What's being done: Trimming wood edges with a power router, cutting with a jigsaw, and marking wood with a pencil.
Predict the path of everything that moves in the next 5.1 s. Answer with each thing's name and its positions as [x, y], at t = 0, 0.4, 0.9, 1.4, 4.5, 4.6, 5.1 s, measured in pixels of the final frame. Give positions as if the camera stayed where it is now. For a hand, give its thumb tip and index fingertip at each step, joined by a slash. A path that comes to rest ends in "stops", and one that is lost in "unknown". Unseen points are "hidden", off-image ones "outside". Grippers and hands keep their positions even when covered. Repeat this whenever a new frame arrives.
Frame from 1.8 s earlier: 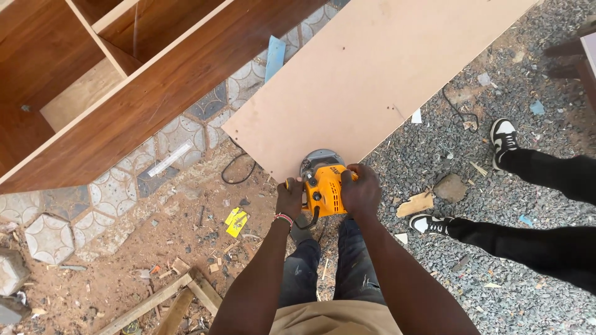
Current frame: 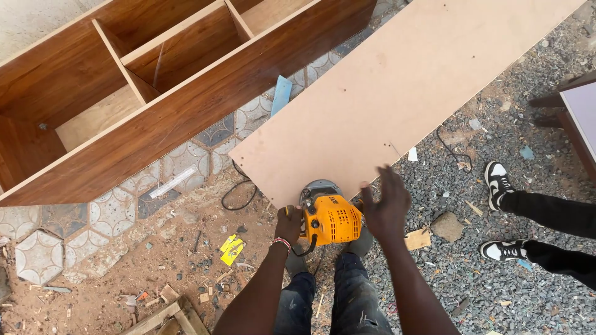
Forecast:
orange power router: [329, 217] [331, 217] [329, 219] [325, 217] [341, 211] [339, 209] [342, 218]
left hand: [301, 204]/[290, 208] [292, 164]/[272, 132] [167, 178]/[126, 165] [262, 205]/[239, 195] [359, 226]/[325, 202] [359, 227]/[325, 204] [326, 215]/[309, 208]
right hand: [361, 185]/[376, 170] [393, 214]/[408, 209] [360, 210]/[354, 204] [347, 200]/[345, 199] unknown

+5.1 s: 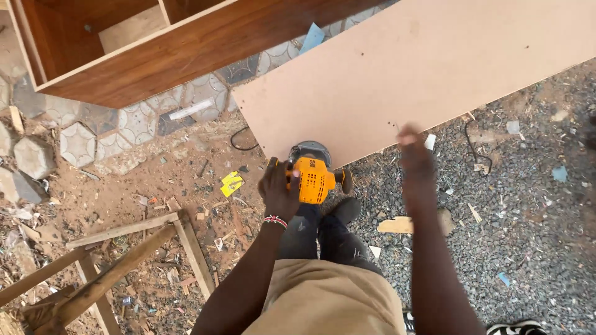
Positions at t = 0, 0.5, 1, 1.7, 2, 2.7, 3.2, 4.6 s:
orange power router: [310, 177] [310, 179] [314, 182] [318, 189] [309, 197] [276, 188] [275, 188] [286, 194]
left hand: [298, 171]/[288, 161] [283, 157]/[285, 153] [280, 157]/[284, 161] [275, 161]/[281, 163] [264, 181]/[271, 180] [242, 192]/[250, 191] [242, 188]/[251, 190] [270, 171]/[284, 177]
right hand: [367, 206]/[368, 187] [342, 164]/[348, 166] [340, 172]/[337, 176] [346, 186]/[346, 178] [336, 166]/[342, 173] [293, 154]/[293, 157] [291, 152]/[295, 159] [287, 151]/[292, 158]

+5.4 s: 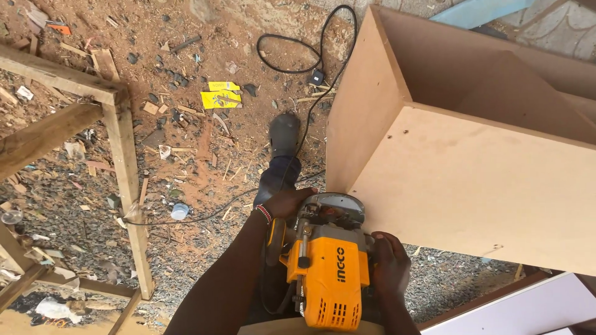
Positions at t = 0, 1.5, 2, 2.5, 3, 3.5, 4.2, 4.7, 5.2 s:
orange power router: [331, 270] [326, 270] [327, 271] [323, 269] stops
left hand: [310, 204]/[320, 193] [306, 209]/[316, 192] [289, 211]/[295, 205] [280, 224]/[278, 221] [280, 226]/[277, 223] [277, 225]/[277, 224] [275, 226]/[276, 225] [279, 222]/[274, 220] [279, 222]/[275, 221]
right hand: [381, 239]/[370, 237] [380, 241]/[370, 239] [378, 243]/[369, 241] [374, 246]/[368, 241] stops

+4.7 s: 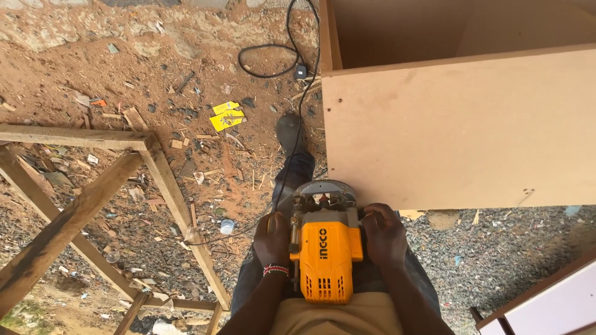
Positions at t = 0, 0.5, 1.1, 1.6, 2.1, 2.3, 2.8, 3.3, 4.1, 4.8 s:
left hand: [281, 214]/[278, 213] [279, 213]/[279, 213] [277, 214]/[280, 214] [278, 213]/[277, 212] [277, 213]/[277, 211] [273, 210]/[276, 205] [276, 212]/[284, 213] [280, 222]/[276, 217] [294, 282]/[266, 221] [294, 240]/[282, 212]

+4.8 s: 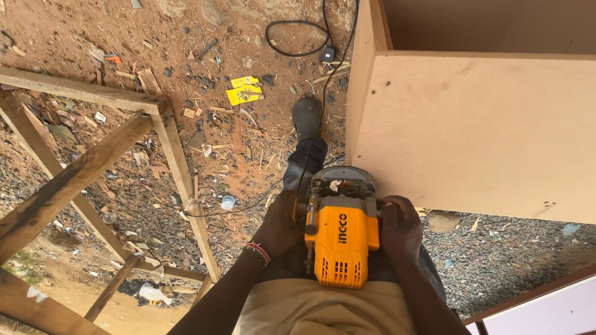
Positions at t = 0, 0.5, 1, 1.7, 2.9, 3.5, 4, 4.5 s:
orange power router: [341, 233] [342, 233] [340, 235] [340, 233] [344, 237] [349, 231] [353, 229] [356, 229]
left hand: [307, 225]/[297, 196] [303, 215]/[293, 201] [301, 210]/[296, 200] [303, 182]/[297, 187] [287, 204]/[305, 205] [299, 207]/[304, 202] [306, 202]/[313, 202] [299, 206]/[305, 204]

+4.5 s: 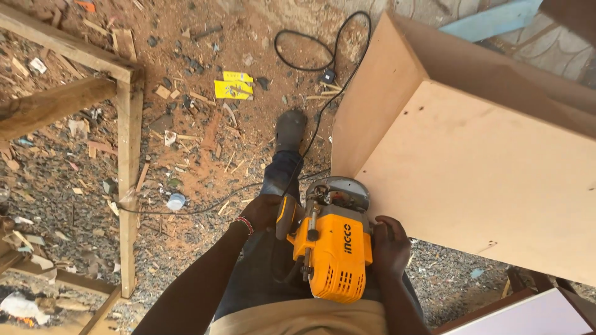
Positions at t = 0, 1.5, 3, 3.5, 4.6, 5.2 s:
orange power router: [336, 243] [316, 257] outside outside outside outside
left hand: [277, 213]/[282, 212] [328, 294]/[319, 269] outside outside [426, 57]/[410, 44] [431, 52]/[406, 33]
right hand: [379, 224]/[373, 220] [320, 260]/[325, 250] [414, 69]/[431, 79] [415, 65]/[433, 77] [427, 51]/[439, 68] [458, 58]/[451, 66]

